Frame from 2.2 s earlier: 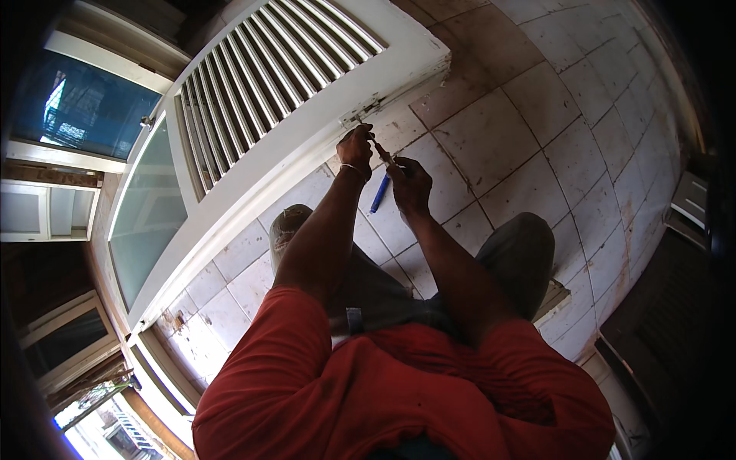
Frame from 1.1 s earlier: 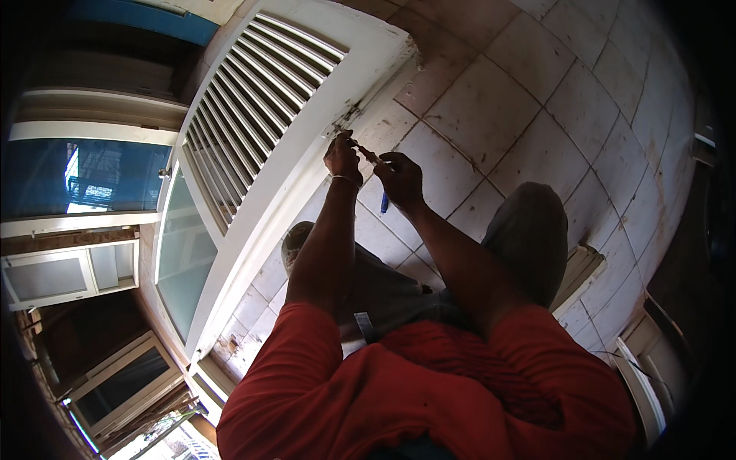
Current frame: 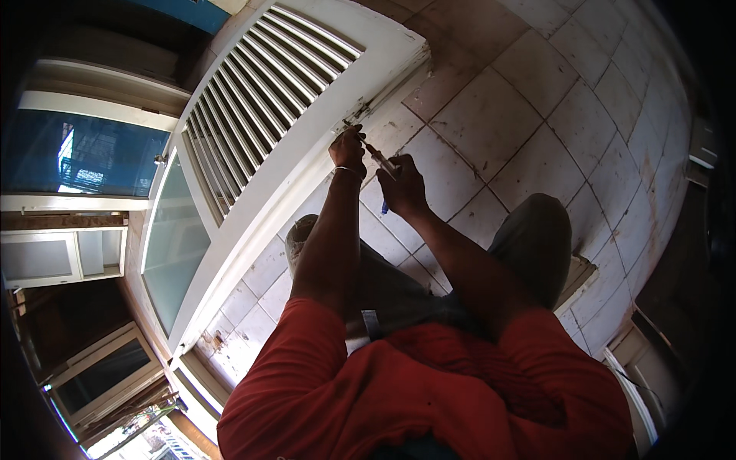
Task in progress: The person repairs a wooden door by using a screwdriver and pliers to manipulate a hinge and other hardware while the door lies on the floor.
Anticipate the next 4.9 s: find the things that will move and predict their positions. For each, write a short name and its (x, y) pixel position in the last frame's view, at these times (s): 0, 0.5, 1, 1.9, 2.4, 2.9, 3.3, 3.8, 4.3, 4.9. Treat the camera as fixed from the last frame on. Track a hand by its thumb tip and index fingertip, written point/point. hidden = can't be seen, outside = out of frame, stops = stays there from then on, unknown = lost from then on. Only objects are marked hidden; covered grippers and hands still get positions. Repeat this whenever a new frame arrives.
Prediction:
screwdriver with red and clear handle: (374, 152) (372, 151) (373, 151) (379, 151) (387, 157) (370, 147) (374, 163) (386, 147) stops
left hand: (351, 128)/(358, 127) (354, 127)/(359, 135) (358, 125)/(360, 134) (365, 128)/(364, 134) (378, 152)/(371, 134) (299, 181)/(299, 164) (297, 213)/(297, 197) (349, 173)/(349, 161) (374, 133)/(380, 137) (375, 124)/(383, 126)
right hand: (379, 171)/(387, 165) (378, 166)/(391, 156) (385, 159)/(386, 159) (390, 163)/(394, 167) (394, 154)/(399, 167) (376, 152)/(377, 157) (372, 162)/(377, 170) (392, 154)/(397, 152) (392, 147)/(392, 150) (395, 148)/(394, 150)

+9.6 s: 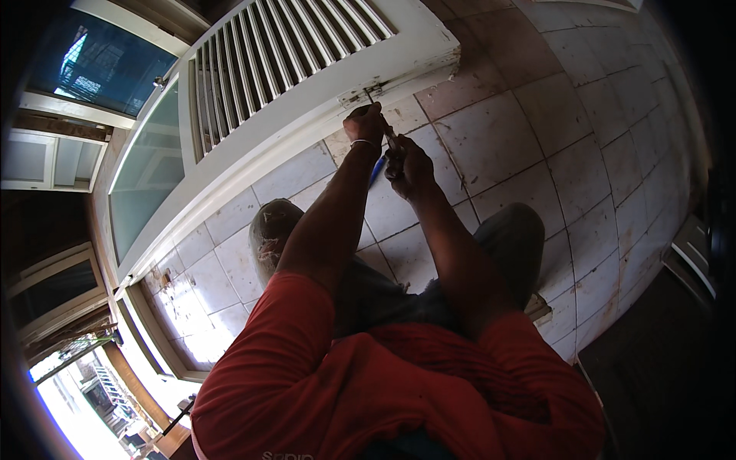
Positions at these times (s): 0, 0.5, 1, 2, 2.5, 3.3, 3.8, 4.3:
right hand: (401, 136)/(393, 143) (398, 139)/(391, 147) (399, 136)/(392, 141) (391, 141)/(385, 144) (392, 135)/(394, 127) (401, 126)/(402, 122) stops

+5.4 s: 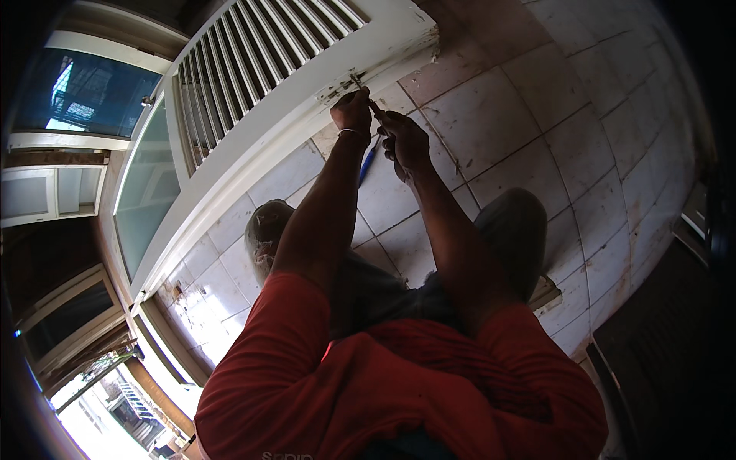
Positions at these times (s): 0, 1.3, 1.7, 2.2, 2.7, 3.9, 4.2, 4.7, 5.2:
screwdriver with red and clear handle: (375, 108) (364, 110) (362, 120) (326, 180) (185, 177) (411, 113) (385, 113) (382, 104) (382, 105)
left hand: (365, 89)/(364, 93) (355, 94)/(356, 102) (329, 117)/(335, 124) (189, 249)/(204, 238) (177, 329)/(184, 318) (234, 257)/(236, 258) (234, 273)/(237, 276) (236, 291)/(237, 295) (235, 290)/(237, 293)
right hand: (383, 116)/(382, 114) (371, 122)/(371, 120) (361, 132)/(369, 124) (327, 189)/(332, 190) (190, 182)/(202, 174) (417, 121)/(419, 124) (392, 118)/(395, 122) (390, 111)/(392, 113) (392, 113)/(393, 113)

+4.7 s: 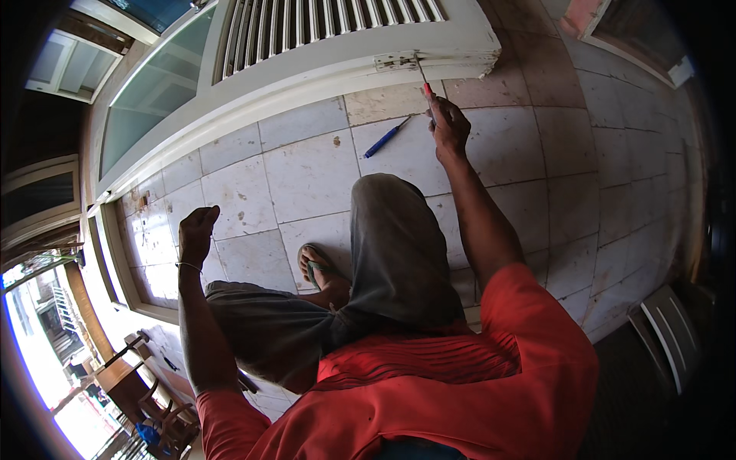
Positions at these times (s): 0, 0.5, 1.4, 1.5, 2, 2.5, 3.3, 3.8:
screwdriver with red and clear handle: (428, 90) (426, 91) (425, 93) (421, 93) (422, 71) (423, 117) (452, 158) (608, 249)
right hand: (433, 98)/(432, 102) (432, 101)/(432, 103) (429, 103)/(429, 103) (428, 105)/(428, 102) (431, 79)/(436, 71) (428, 126)/(435, 124) (458, 172)/(468, 174) (607, 263)/(605, 261)

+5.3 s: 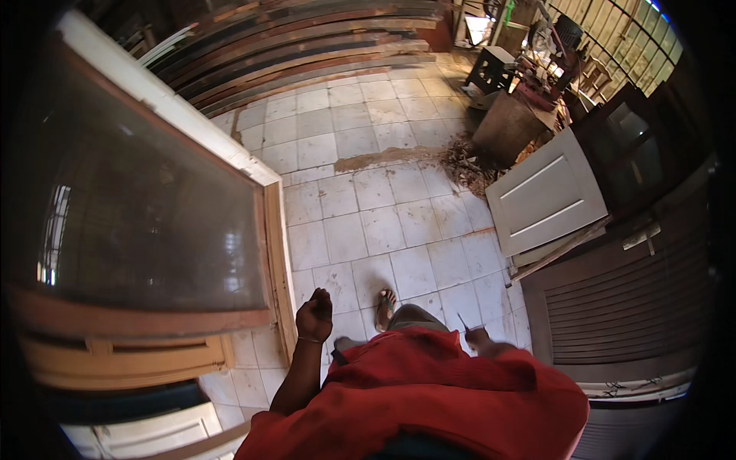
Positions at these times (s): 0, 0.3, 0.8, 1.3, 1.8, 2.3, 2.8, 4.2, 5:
screwdriver with red and clear handle: (468, 330) (393, 180) (405, 169) (341, 91) (269, 70) (199, 90) (154, 110) (95, 142) (78, 154)
left hand: (314, 300)/(318, 289) (289, 226)/(292, 219) (263, 124)/(266, 119) (248, 90)/(250, 88) (206, 88)/(207, 88) (182, 99)/(182, 103) (163, 98)/(162, 101) (92, 149)/(96, 147) (76, 157)/(79, 154)
right hand: (461, 335)/(466, 341) (390, 187)/(394, 192) (403, 176)/(406, 178) (341, 94)/(343, 96) (263, 71)/(264, 72) (193, 96)/(196, 96) (154, 109)/(156, 112) (95, 139)/(96, 142) (82, 157)/(80, 158)

